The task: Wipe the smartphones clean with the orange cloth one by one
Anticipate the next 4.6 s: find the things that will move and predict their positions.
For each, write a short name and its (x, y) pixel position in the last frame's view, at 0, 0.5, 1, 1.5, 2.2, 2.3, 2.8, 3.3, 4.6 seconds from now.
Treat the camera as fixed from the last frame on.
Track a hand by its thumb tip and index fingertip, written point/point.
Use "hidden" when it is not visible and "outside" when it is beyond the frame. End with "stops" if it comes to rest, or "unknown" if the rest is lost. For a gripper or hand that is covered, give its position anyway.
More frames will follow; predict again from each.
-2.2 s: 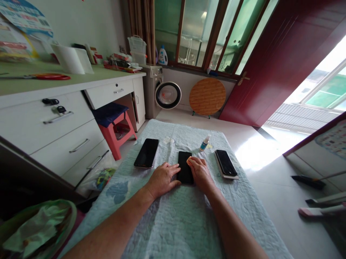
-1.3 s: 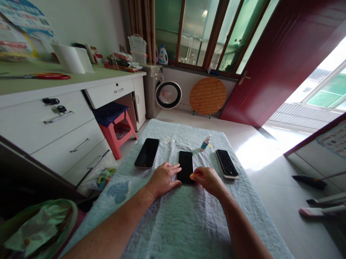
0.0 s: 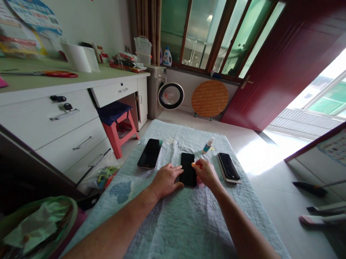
orange cloth: (194, 165) (195, 187) (187, 170) (192, 153) (181, 152) (184, 151) (183, 158) (181, 180) hidden
left hand: (184, 186)/(184, 171) (183, 185)/(184, 171) (184, 186)/(185, 175) (183, 186)/(184, 174) (185, 186)/(185, 174) (185, 186)/(184, 174) (184, 185)/(184, 171) (185, 183)/(181, 167) (182, 185)/(180, 155)
right hand: (194, 164)/(194, 168) (195, 187)/(196, 192) (191, 170)/(186, 173) (194, 153)/(191, 154) (184, 152)/(180, 151) (187, 151)/(183, 151) (185, 158)/(182, 161) (184, 180)/(181, 185) (181, 177)/(180, 180)

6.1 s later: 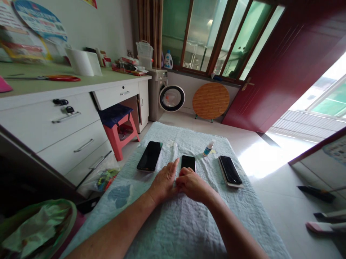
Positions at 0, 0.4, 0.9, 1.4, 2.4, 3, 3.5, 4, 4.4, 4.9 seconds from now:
orange cloth: hidden hidden hidden hidden hidden hidden (202, 189) (210, 204) (192, 170) (188, 187)
left hand: (181, 186)/(180, 158) (182, 188)/(181, 160) (181, 186)/(180, 160) (185, 189)/(181, 161) (186, 189)/(187, 175) (186, 189)/(187, 175) (185, 189)/(187, 175) (182, 189)/(186, 175) (183, 189)/(184, 170) (184, 188)/(185, 172)
right hand: (180, 187)/(180, 191) (181, 175)/(179, 180) (181, 185)/(180, 190) (181, 163)/(181, 167) (189, 155)/(189, 157) (196, 158)/(196, 161) (198, 175)/(198, 182) (200, 195)/(200, 199) (193, 170)/(192, 172) (189, 188)/(184, 190)

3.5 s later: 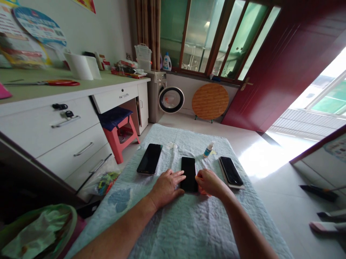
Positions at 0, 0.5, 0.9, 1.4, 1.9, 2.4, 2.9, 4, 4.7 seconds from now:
orange cloth: (202, 191) (211, 206) (192, 172) (188, 189) (191, 169) (186, 188) (192, 184) (209, 207) hidden
right hand: (199, 177)/(199, 184) (200, 197)/(201, 201) (193, 172)/(192, 174) (189, 190)/(184, 193) (195, 172)/(189, 172) (191, 188)/(184, 191) (196, 185)/(192, 187) (200, 193)/(196, 196) (187, 191)/(185, 195)

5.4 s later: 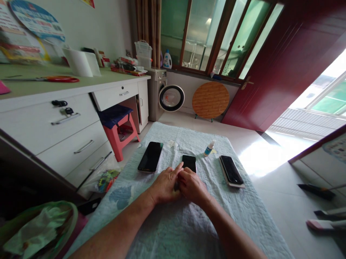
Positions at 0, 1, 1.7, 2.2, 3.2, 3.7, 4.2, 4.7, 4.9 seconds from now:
orange cloth: hidden hidden (194, 165) (186, 169) hidden hidden (183, 159) (185, 153) (186, 154)
left hand: (180, 191)/(185, 163) (181, 185)/(185, 167) (183, 186)/(186, 172) (183, 186)/(186, 170) (184, 188)/(187, 178) (184, 187)/(184, 184) (185, 188)/(186, 182) (186, 188)/(188, 181) (186, 188)/(189, 180)
right hand: (183, 181)/(179, 182) (182, 178)/(179, 182) (195, 167)/(192, 169) (187, 172)/(184, 176) (182, 165)/(181, 168) (180, 177)/(179, 179) (185, 159)/(182, 162) (188, 155)/(184, 156) (188, 155)/(185, 156)

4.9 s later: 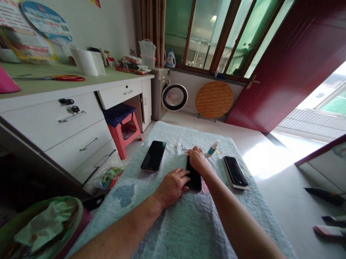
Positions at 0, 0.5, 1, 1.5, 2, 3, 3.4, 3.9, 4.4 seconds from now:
orange cloth: (189, 153) (187, 160) (187, 159) (195, 155) (191, 159) (195, 161) (191, 166) (198, 156) (200, 166)
right hand: (191, 154)/(188, 156) (185, 163)/(185, 169) (187, 161)/(185, 164) (196, 156)/(193, 158) (192, 162)/(190, 165) (196, 164)/(193, 166) (193, 167)/(189, 169) (199, 156)/(197, 159) (200, 168)/(198, 171)

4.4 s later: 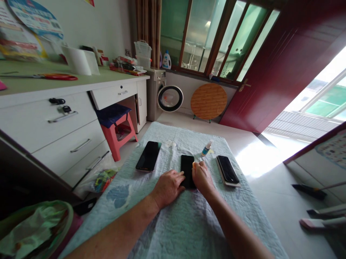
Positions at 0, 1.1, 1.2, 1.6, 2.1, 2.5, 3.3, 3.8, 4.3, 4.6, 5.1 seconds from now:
orange cloth: (194, 165) (196, 170) (197, 171) (197, 181) (200, 183) (203, 186) (195, 188) (197, 190) (200, 190) (199, 190) (190, 179)
smartphone with teal back: (188, 172) (188, 172) (188, 172) (188, 172) (188, 172) (189, 171) (182, 167) (181, 167) (184, 172) (185, 174) (186, 174)
left hand: (184, 188)/(186, 180) (183, 188)/(186, 180) (182, 188)/(186, 179) (182, 188)/(186, 179) (182, 187)/(185, 176) (182, 188)/(185, 178) (182, 180)/(182, 163) (179, 175)/(176, 161) (183, 189)/(182, 168) (183, 191)/(181, 173) (185, 192)/(183, 173)
right hand: (195, 167)/(193, 170) (198, 172)/(194, 175) (199, 173)/(195, 177) (199, 180)/(197, 183) (198, 179)/(196, 181) (200, 178)/(197, 178) (190, 180)/(189, 184) (191, 177)/(189, 180) (194, 177)/(193, 179) (194, 177)/(193, 180) (194, 183)/(189, 182)

